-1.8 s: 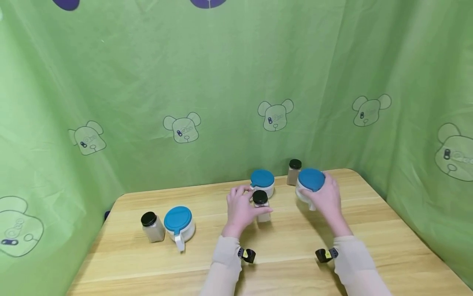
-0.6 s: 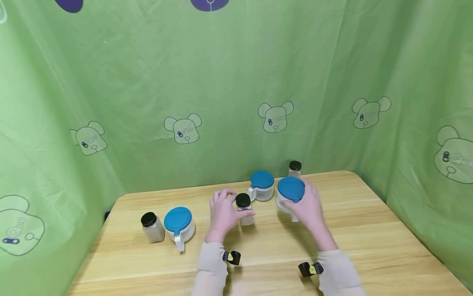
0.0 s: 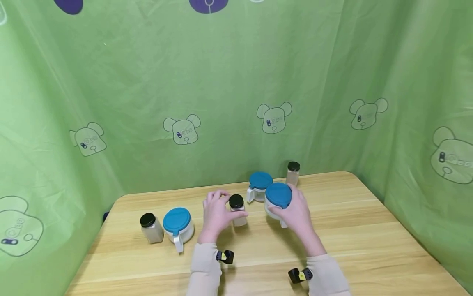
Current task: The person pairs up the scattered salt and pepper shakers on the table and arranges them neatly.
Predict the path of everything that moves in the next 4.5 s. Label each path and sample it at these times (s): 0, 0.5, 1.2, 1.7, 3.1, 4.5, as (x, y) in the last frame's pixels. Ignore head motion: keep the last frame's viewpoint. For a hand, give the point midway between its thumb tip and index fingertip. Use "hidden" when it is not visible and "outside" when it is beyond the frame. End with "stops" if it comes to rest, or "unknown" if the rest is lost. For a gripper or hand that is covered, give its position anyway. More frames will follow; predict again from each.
glass shaker with black cap: (238, 210) (236, 212) (235, 213) (235, 215) (233, 217) (231, 217)
white seasoning pot with blue lid: (278, 202) (270, 206) (263, 210) (260, 212) (256, 216) (254, 217)
left hand: (251, 204) (249, 204) (248, 207) (249, 208) (246, 210) (244, 211)
right hand: (290, 194) (282, 198) (274, 201) (272, 204) (268, 208) (267, 210)

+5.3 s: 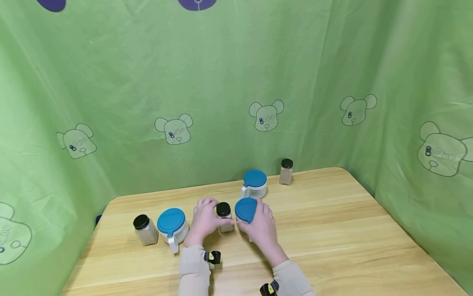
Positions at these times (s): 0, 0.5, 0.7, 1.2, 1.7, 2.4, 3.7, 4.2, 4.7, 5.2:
left hand: (239, 211) (238, 212) (237, 212) (235, 212) (234, 213) (233, 212) (232, 204) (238, 198) (243, 195) (245, 194)
right hand: (260, 209) (258, 209) (258, 209) (256, 210) (254, 211) (254, 211) (263, 198) (271, 189) (268, 178) (260, 176)

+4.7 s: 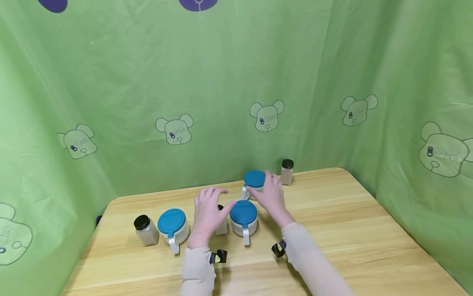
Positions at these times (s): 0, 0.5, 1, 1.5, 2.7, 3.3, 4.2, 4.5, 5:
white seasoning pot with blue lid: (255, 184) (255, 184) (256, 184) (260, 186) (265, 188) (272, 191) (292, 194) (300, 195) (313, 197)
left hand: (243, 196) (245, 195) (247, 194) (249, 193) (263, 172) (267, 169) (277, 163) (280, 161) (288, 158)
right hand: (268, 178) (261, 176) (262, 176) (269, 179) (276, 181) (284, 185) (303, 187) (312, 188) (324, 188)

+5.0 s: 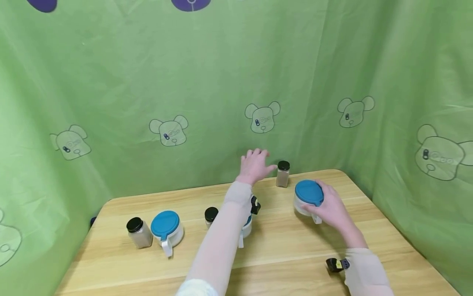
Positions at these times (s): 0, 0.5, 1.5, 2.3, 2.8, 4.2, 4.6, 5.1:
white seasoning pot with blue lid: (308, 199) (313, 198) (319, 199) stops
glass shaker with black cap: (282, 174) (282, 174) (283, 173) (283, 176) (284, 177) (282, 178) (281, 180) (285, 185)
left hand: (284, 160) (295, 163) (295, 170) (296, 170) (297, 171) (294, 173) (294, 175) (297, 180)
right hand: (320, 191) (326, 191) (332, 192) unknown

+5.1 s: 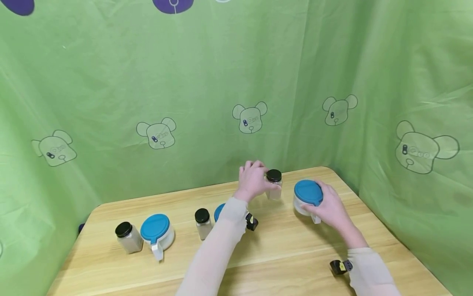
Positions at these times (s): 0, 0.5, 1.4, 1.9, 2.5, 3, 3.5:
white seasoning pot with blue lid: (307, 199) (308, 201) (305, 207) (302, 211) stops
glass shaker with black cap: (273, 184) (275, 190) (275, 206) (277, 210) (277, 214) stops
left hand: (285, 179) (286, 185) (287, 200) (288, 204) (289, 209) stops
right hand: (319, 190) (320, 193) (316, 199) (313, 202) (310, 204) stops

